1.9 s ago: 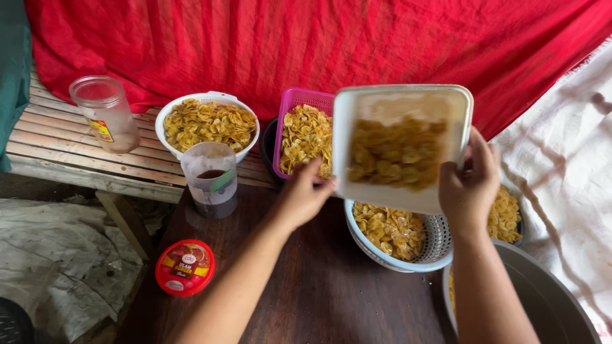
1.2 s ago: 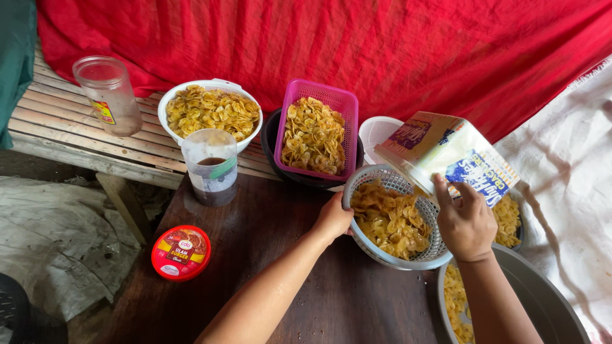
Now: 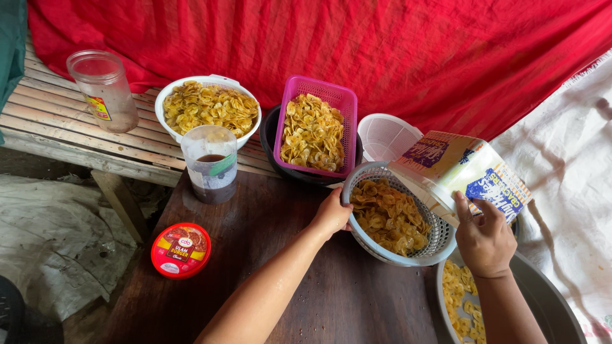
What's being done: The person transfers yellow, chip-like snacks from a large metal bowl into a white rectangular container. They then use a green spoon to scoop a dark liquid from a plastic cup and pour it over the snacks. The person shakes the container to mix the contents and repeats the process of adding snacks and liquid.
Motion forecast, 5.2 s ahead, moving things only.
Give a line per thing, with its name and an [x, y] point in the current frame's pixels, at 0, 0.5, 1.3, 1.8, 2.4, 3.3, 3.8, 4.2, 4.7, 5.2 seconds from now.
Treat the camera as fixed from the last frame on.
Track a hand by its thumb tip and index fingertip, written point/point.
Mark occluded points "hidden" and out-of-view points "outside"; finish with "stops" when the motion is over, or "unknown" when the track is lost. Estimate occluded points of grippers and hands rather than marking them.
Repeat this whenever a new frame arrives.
white rectangular plastic container: [460, 180] [460, 178] [469, 177] [358, 159] [251, 221] [282, 226] [297, 225] [297, 224] [298, 224] [306, 222]
handful of yellow banana chips: hidden hidden hidden hidden hidden hidden hidden hidden [470, 292] [494, 274]
left hand: [352, 205]/[347, 189] [352, 204]/[350, 191] [352, 200]/[342, 183] [307, 172]/[302, 154] [215, 226]/[214, 214] [249, 220]/[237, 204] [263, 206]/[251, 186] [263, 207]/[253, 191] [266, 207]/[253, 192] [270, 204]/[259, 188]
right hand: [479, 213]/[457, 193] [480, 213]/[458, 193] [493, 212]/[494, 184] [396, 181]/[405, 153] [465, 291]/[468, 314] [426, 281]/[451, 257] [428, 279]/[439, 257] [427, 275]/[441, 261] [463, 279]/[471, 271] [489, 267]/[494, 254]

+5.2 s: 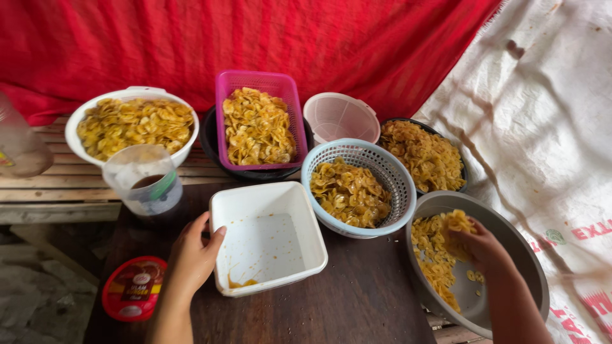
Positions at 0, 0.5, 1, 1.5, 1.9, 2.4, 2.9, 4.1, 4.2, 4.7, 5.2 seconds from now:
white rectangular plastic container: [268, 236] [262, 242] [265, 234] [263, 236] [263, 235] [263, 236] [265, 236] [255, 227] [254, 225] [260, 216] [263, 213]
handful of yellow banana chips: [458, 232] [287, 220] [254, 249] [254, 249] [254, 249] [254, 249] [254, 249] hidden hidden hidden hidden
handful of yellow banana chips: hidden hidden hidden hidden hidden [424, 263] [431, 253] hidden hidden hidden hidden
left hand: [223, 228]/[208, 213] [220, 229]/[206, 214] [221, 226]/[209, 212] [218, 229]/[204, 214] [218, 228]/[204, 214] [218, 228]/[204, 214] [220, 228]/[207, 213] [207, 217]/[197, 202] [205, 216]/[196, 201] [214, 205]/[205, 191] [219, 202]/[211, 185]
right hand: [453, 229]/[455, 214] [285, 236]/[272, 203] [414, 211]/[415, 205] [407, 246]/[417, 248] [411, 248]/[410, 250] [412, 247]/[416, 241] [423, 243]/[424, 242] [367, 177]/[363, 163] [428, 165]/[425, 158] [400, 242]/[409, 226] [428, 242]/[432, 235]

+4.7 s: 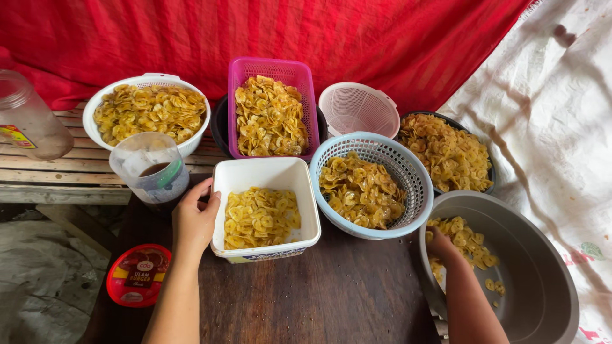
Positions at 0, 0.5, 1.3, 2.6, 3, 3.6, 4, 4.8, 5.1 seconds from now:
green measuring spoon: [169, 175] [169, 175] [169, 175] [169, 175] [188, 182] [205, 183] [227, 175] [280, 183] [210, 170]
clear plastic cup of dark syrup: [151, 171] [151, 171] [151, 171] [181, 177] [190, 179] [193, 180] stops
handful of yellow banana chips: hidden [457, 252] [375, 168] hidden hidden hidden hidden hidden hidden
left hand: [219, 195]/[211, 180] [224, 193]/[216, 175] [222, 193]/[214, 176] [169, 172]/[153, 169] [167, 175]/[165, 177] [169, 176]/[167, 179] [169, 174]/[167, 178] stops
right hand: [413, 245]/[425, 228] [444, 248]/[449, 240] [374, 177]/[365, 165] [196, 172]/[195, 168] [214, 175]/[212, 173] [227, 176]/[229, 178] [263, 174]/[261, 176] [309, 188]/[307, 181] [240, 168]/[239, 164]

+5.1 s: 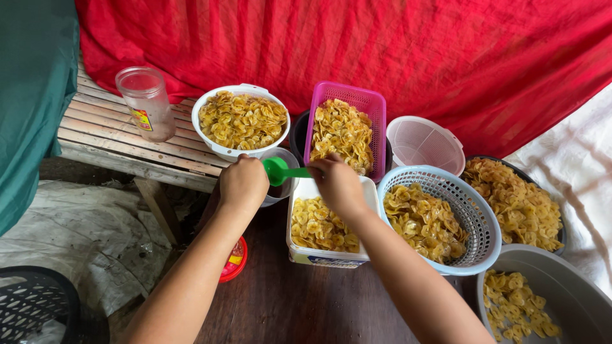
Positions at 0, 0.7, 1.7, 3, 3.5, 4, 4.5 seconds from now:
white rectangular plastic container: [330, 222] [330, 222] [330, 222] [329, 206] [334, 189] [335, 196] [334, 191]
green measuring spoon: [289, 172] [284, 180] [350, 195] [254, 161] stops
clear plastic cup of dark syrup: [274, 177] [275, 175] [272, 175] [247, 169] stops
left hand: [256, 169]/[251, 172] [255, 170]/[252, 175] [252, 168]/[250, 173] [287, 203]/[281, 200] [292, 198]/[290, 197] [289, 206]/[288, 200] [285, 201]/[283, 199]
right hand: [315, 174]/[313, 171] [300, 176]/[298, 176] [370, 207]/[369, 198] [370, 226]/[382, 199] [376, 221]/[387, 190] [376, 231]/[386, 198] [374, 230]/[384, 198]

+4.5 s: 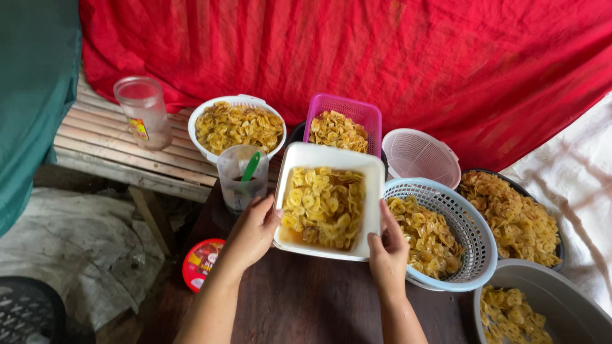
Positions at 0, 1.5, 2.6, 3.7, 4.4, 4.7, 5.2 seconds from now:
white rectangular plastic container: [329, 202] [325, 212] [326, 207] [327, 204] [320, 224] [322, 216] [319, 223]
left hand: [281, 211]/[279, 209] [281, 224]/[285, 218] [281, 225]/[285, 218] [280, 228]/[281, 203] [279, 227]/[283, 208] [279, 225]/[283, 206] [280, 221]/[284, 209]

